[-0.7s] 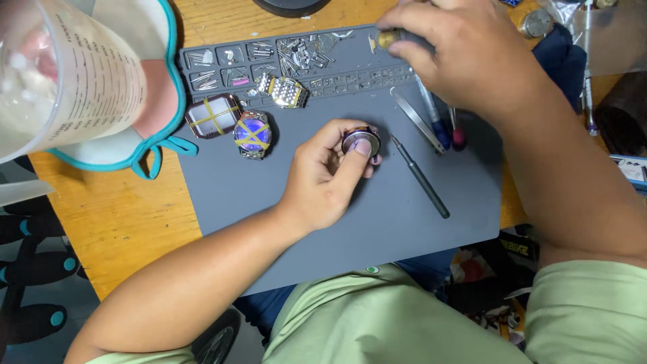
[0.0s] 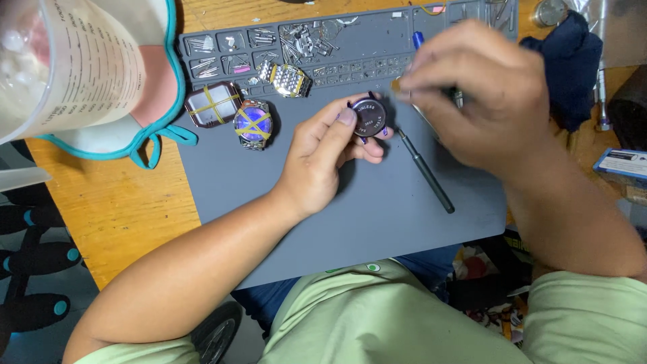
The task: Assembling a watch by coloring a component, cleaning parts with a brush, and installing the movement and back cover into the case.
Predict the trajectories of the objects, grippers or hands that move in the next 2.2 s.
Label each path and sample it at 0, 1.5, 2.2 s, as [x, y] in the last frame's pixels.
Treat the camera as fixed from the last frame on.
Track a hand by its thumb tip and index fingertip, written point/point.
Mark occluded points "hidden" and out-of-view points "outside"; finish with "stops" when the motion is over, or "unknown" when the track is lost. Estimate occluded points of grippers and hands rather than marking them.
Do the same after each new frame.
small gold-colored disc: [399, 87] [363, 118] [365, 121]
left hand: [349, 116]/[377, 99] [351, 116]/[375, 96] [364, 130]/[381, 109]
right hand: [405, 84]/[408, 77] [372, 134]/[368, 116] [373, 139]/[369, 104]

